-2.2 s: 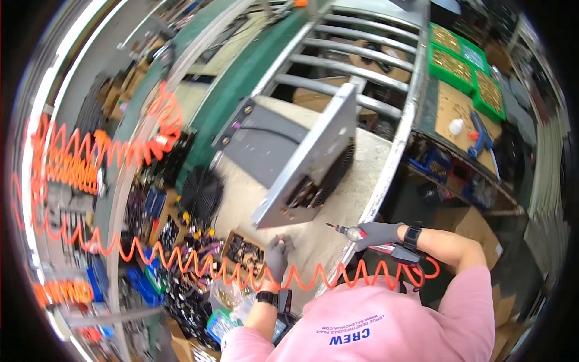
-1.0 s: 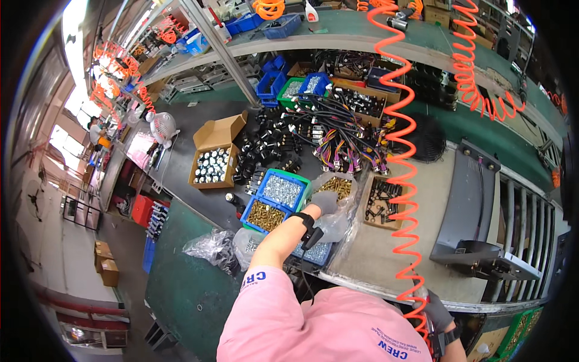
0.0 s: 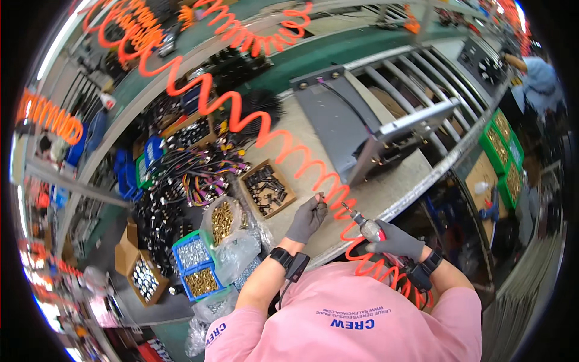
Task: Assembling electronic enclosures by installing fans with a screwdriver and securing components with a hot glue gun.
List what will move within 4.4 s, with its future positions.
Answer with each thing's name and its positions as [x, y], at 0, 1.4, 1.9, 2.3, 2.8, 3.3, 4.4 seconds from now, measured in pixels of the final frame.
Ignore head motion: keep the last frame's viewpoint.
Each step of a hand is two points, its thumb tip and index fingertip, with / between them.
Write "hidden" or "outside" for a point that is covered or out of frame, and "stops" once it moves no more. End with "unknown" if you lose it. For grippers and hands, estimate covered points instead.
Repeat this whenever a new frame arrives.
red and silver pneumatic screwdriver: [375, 233] [408, 229] [403, 212] [396, 210] [401, 206] stops
gray metal enclosure with fan: [366, 136] [366, 136] [366, 136] [366, 136] [346, 136] [347, 138] [335, 142]
brass screw: [321, 195] [403, 180] [404, 167] stops
left hand: [317, 199]/[322, 197] [335, 231]/[338, 230] [296, 174]/[286, 181] [387, 67]/[379, 70] [386, 148]/[378, 147] [387, 151]/[380, 151] [378, 159]/[371, 158]
right hand: [368, 249]/[367, 230] [400, 230]/[401, 221] [399, 208]/[396, 204] [393, 204]/[392, 202] [400, 202]/[395, 201] stops

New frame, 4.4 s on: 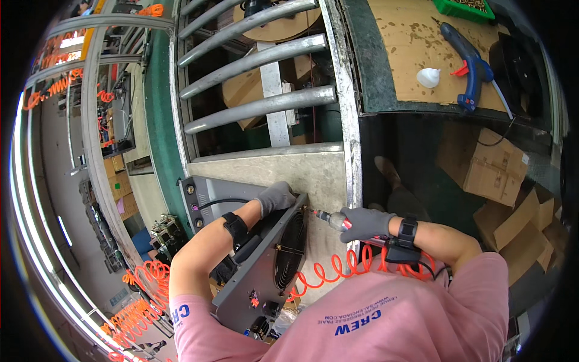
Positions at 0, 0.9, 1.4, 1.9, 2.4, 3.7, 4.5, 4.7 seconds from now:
red and silver pneumatic screwdriver: [351, 226] [350, 219] [348, 253] [342, 254] [342, 257] [334, 295] [331, 298] [328, 302]
gray metal enclosure with fan: [256, 252] [255, 252] [253, 257] [252, 256] [252, 257] [247, 264] [249, 259] [250, 245]
left hand: [294, 200]/[290, 200] [289, 196]/[284, 194] [265, 240]/[268, 231] [263, 263]/[261, 250] [260, 250]/[256, 236] [276, 297]/[256, 274] [274, 288]/[263, 273] [274, 273]/[261, 260]
right hand: [344, 239]/[344, 216] [348, 233]/[347, 210] [347, 267]/[335, 232] [342, 261]/[333, 227] [346, 259]/[341, 226] [338, 291]/[327, 265] [337, 293]/[330, 266] [336, 296]/[331, 267]

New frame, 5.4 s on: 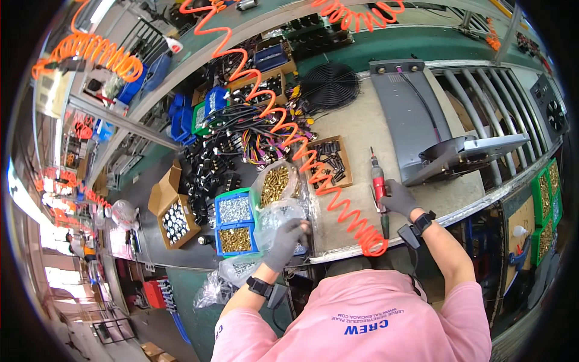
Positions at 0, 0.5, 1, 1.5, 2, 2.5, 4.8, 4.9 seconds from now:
left hand: [305, 227]/[308, 225] [249, 198]/[250, 198] [281, 205]/[280, 199] [351, 144]/[354, 131] [509, 301]/[510, 297] unknown
right hand: [380, 199]/[386, 184] [446, 258]/[450, 248] [455, 292]/[457, 288] unknown

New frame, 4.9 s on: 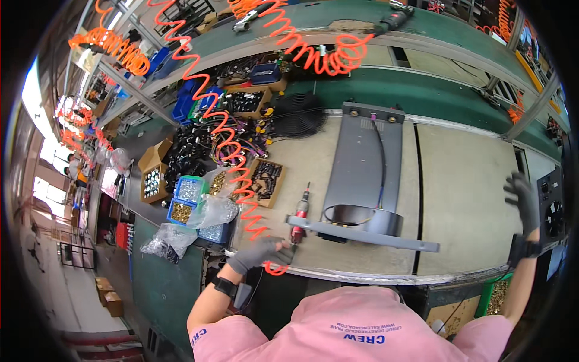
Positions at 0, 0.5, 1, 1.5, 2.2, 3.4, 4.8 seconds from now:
gray metal enclosure with fan: [364, 195] [364, 195] [364, 195] [364, 195] [364, 195] [356, 208] [354, 214]
left hand: [282, 245]/[290, 248] [267, 193]/[271, 190] [257, 195]/[258, 190] [268, 194]/[267, 189] [259, 187]/[259, 182] [323, 259]/[318, 251] [309, 268]/[315, 261]
right hand: [519, 190]/[512, 181] [242, 158]/[248, 151] [264, 183]/[265, 179] [263, 175]/[263, 172] [431, 69]/[437, 70] [357, 240]/[352, 230] [339, 250]/[322, 248]

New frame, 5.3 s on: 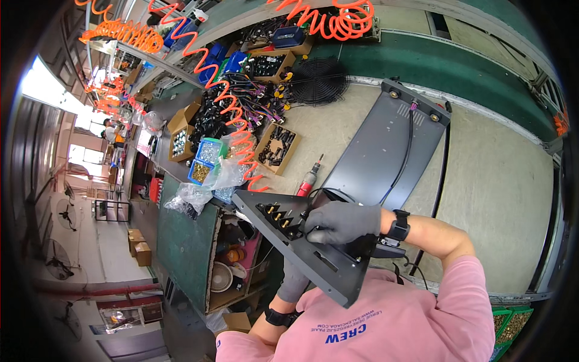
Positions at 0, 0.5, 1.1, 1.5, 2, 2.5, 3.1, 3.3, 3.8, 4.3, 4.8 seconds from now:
gray metal enclosure with fan: [357, 197] [355, 197] [352, 196] [353, 197] [351, 197] [352, 196] [351, 194] [363, 190] [371, 195] [361, 200] [367, 199]
left hand: [316, 254]/[315, 247] [309, 254]/[312, 236] [318, 249]/[320, 232] [323, 246]/[325, 230] [328, 243]/[330, 230] [323, 246]/[326, 235] [320, 246]/[326, 235] [316, 244]/[322, 233] [282, 114]/[283, 107] [293, 100]/[290, 88] [293, 95]/[289, 85]
right hand: [313, 238]/[308, 232] [313, 215]/[303, 203] [310, 218]/[306, 200] [309, 223]/[303, 202] [310, 231]/[301, 204] [314, 242]/[307, 233] [312, 239]/[319, 233] [317, 237]/[322, 232] [392, 269]/[392, 257] [352, 301]/[366, 274] [339, 272]/[347, 275]

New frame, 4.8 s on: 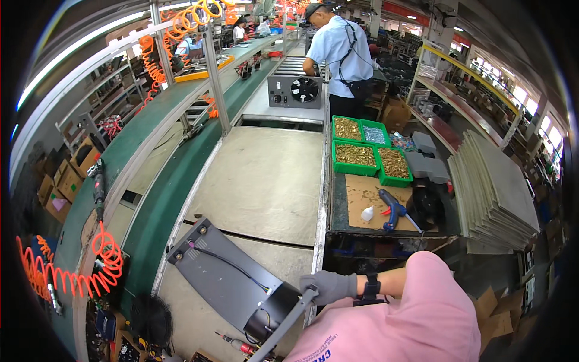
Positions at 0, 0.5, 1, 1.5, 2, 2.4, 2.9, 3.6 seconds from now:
gray metal enclosure with fan: [253, 297] [240, 293] [231, 305] [236, 304] [231, 302] [232, 295] [230, 303] [227, 303]
short cable with yellow tag: hidden hidden outside [280, 359] [244, 340] [240, 337] [246, 347] hidden
left hand: [161, 348]/[152, 349] [150, 358]/[148, 359] outside outside/[273, 357] [248, 352]/[246, 346] [240, 340]/[247, 336] [243, 361]/[243, 347] [241, 343]/[249, 339]
right hand: [307, 303]/[307, 296] [300, 316]/[299, 305] [269, 282]/[254, 284] [260, 283]/[252, 287] [243, 317]/[235, 324] [234, 325]/[235, 330] [229, 321]/[237, 328] [230, 317]/[237, 321]

